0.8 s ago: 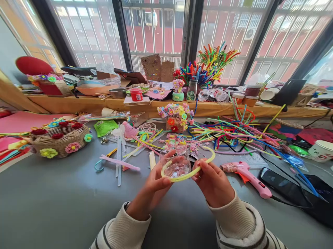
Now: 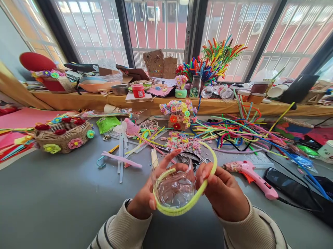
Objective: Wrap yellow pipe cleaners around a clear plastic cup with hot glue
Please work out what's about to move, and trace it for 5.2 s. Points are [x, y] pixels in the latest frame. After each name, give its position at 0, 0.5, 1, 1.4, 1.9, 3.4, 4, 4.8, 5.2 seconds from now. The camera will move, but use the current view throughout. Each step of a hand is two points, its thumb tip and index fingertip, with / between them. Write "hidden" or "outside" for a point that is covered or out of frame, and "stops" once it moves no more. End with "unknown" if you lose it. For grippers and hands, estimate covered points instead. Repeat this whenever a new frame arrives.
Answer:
clear plastic cup: [175, 189] [175, 188] [179, 165] [179, 159] [186, 166] [188, 190] [188, 188] [189, 183] [193, 178]
yellow pipe cleaner: [197, 198] [198, 199] [192, 177] [200, 159] [203, 159] [193, 165] [191, 164] [192, 165] [194, 161]
left hand: [154, 204]/[178, 153] [152, 201]/[184, 157] [162, 175]/[183, 152] [168, 169]/[178, 148] [173, 169]/[184, 156] [181, 186]/[187, 164] [179, 184]/[186, 163] [172, 171]/[178, 154] [161, 158]/[163, 159]
right hand: [210, 175]/[204, 181] [207, 173]/[202, 180] [204, 162]/[203, 171] [203, 167]/[194, 156] [194, 174]/[197, 154] [192, 190]/[189, 172] [192, 188]/[190, 169] [195, 181]/[193, 165] [198, 175]/[195, 162]

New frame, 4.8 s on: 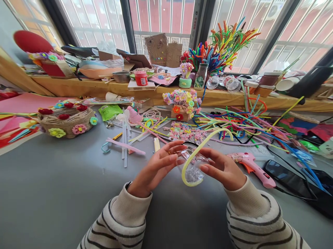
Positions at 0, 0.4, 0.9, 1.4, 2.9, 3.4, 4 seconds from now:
clear plastic cup: [193, 168] [195, 164] [196, 163] [209, 148] [193, 166] [192, 163] [189, 150]
yellow pipe cleaner: [196, 152] [197, 149] [197, 148] [213, 138] [198, 147] [196, 148] [207, 143]
left hand: [177, 156]/[182, 142] [166, 144]/[167, 146] [167, 145]/[169, 151] [182, 153]/[181, 158] [181, 159]/[186, 161] [186, 167]/[183, 166] [194, 163]/[189, 161]
right hand: [198, 167]/[195, 153] [202, 162]/[198, 150] [200, 160]/[198, 149] [221, 147]/[211, 140] [199, 165]/[197, 152] [199, 166]/[196, 148] [197, 156]/[197, 151]

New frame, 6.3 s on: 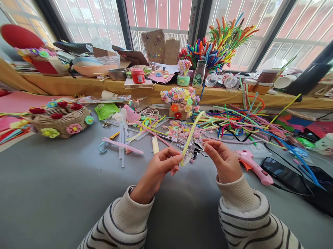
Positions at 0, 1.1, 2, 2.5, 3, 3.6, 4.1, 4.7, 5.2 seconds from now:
clear plastic cup: [188, 152] [181, 144] [186, 151] [190, 155] stops
yellow pipe cleaner: [190, 136] [172, 124] [186, 134] [190, 140] stops
pink hot glue gun: [248, 161] [246, 159] [227, 134] [225, 135] [225, 135] [226, 136] [228, 136] [230, 134] [231, 134]
left hand: [184, 156]/[180, 161] [171, 150]/[170, 154] [181, 152]/[178, 158] [186, 157]/[181, 161] stops
right hand: [207, 146]/[206, 146] [241, 164]/[254, 160] [222, 144]/[233, 134] [220, 147]/[230, 136] [221, 148]/[229, 136] [223, 147]/[232, 138] [224, 147]/[233, 138] [227, 146]/[235, 137] [229, 146]/[238, 137]

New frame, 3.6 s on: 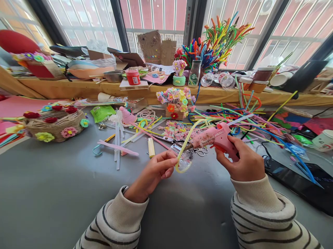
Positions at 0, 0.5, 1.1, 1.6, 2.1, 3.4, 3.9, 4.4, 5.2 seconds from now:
yellow pipe cleaner: [185, 143] [185, 143] [185, 143] [185, 142] [185, 142] [184, 140] [184, 140] [183, 139] [177, 133]
pink hot glue gun: [219, 136] [220, 136] [223, 134] [224, 134] [227, 134] [229, 134] [229, 134] [230, 134] [234, 143]
left hand: [178, 159]/[174, 164] [178, 159]/[174, 163] [177, 159]/[175, 164] [177, 160]/[174, 164] [178, 161]/[174, 165] [176, 161]/[173, 165] [175, 161]/[173, 165] [175, 161]/[173, 166] [167, 163]/[167, 166]
right hand: [217, 147]/[226, 138] [218, 147]/[227, 137] [221, 146]/[229, 136] [223, 146]/[231, 137] [224, 146]/[233, 136] [228, 145]/[236, 136] [228, 145]/[238, 136] [229, 145]/[238, 136] [229, 152]/[237, 147]

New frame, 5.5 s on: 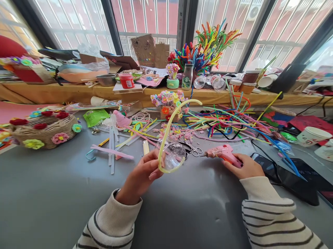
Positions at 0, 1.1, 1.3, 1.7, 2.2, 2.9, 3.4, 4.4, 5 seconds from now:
clear plastic cup: [172, 157] [176, 172] [175, 172] [175, 172] [175, 171] [175, 170] [175, 162] [174, 168] [172, 167]
yellow pipe cleaner: [166, 135] [175, 155] [174, 155] [173, 155] [173, 155] [176, 163] [181, 164] [178, 161] [175, 160]
pink hot glue gun: [224, 154] [217, 151] stops
left hand: [159, 161]/[159, 165] [162, 175]/[164, 176] [161, 175]/[163, 177] [159, 173]/[162, 175] [157, 176]/[160, 176] [156, 185]/[158, 182] [163, 182]/[160, 181] [157, 184]/[159, 181] [155, 181]/[156, 181]
right hand: [223, 158]/[229, 156] [196, 140]/[184, 138] [197, 140]/[186, 138] [201, 142]/[194, 143] [202, 148]/[195, 145] [206, 156]/[199, 152] [209, 155]/[203, 153] [204, 159]/[198, 155] [203, 163]/[195, 158]

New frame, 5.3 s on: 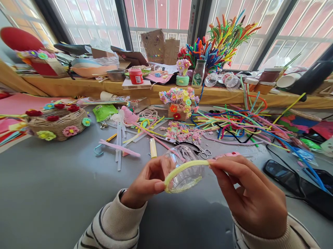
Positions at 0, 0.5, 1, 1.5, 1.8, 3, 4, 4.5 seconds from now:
clear plastic cup: [184, 171] [184, 168] [193, 175] [186, 169] [185, 168] [183, 166] [184, 159] [183, 157]
yellow pipe cleaner: [187, 165] [187, 161] [205, 183] [191, 159] [191, 151] [190, 147] [192, 142] [192, 140]
left hand: [166, 189]/[165, 186] [166, 185]/[167, 182] [179, 206]/[180, 199] [168, 184]/[171, 183] [164, 174]/[169, 174] [163, 168]/[166, 170] [165, 163]/[172, 165] [168, 161]/[170, 163]
right hand: [219, 172]/[211, 166] [215, 170]/[208, 164] [213, 165]/[208, 162] [216, 169]/[212, 162] [213, 170]/[208, 160] [211, 171]/[202, 160] [205, 168]/[200, 150] [201, 172]/[198, 149]

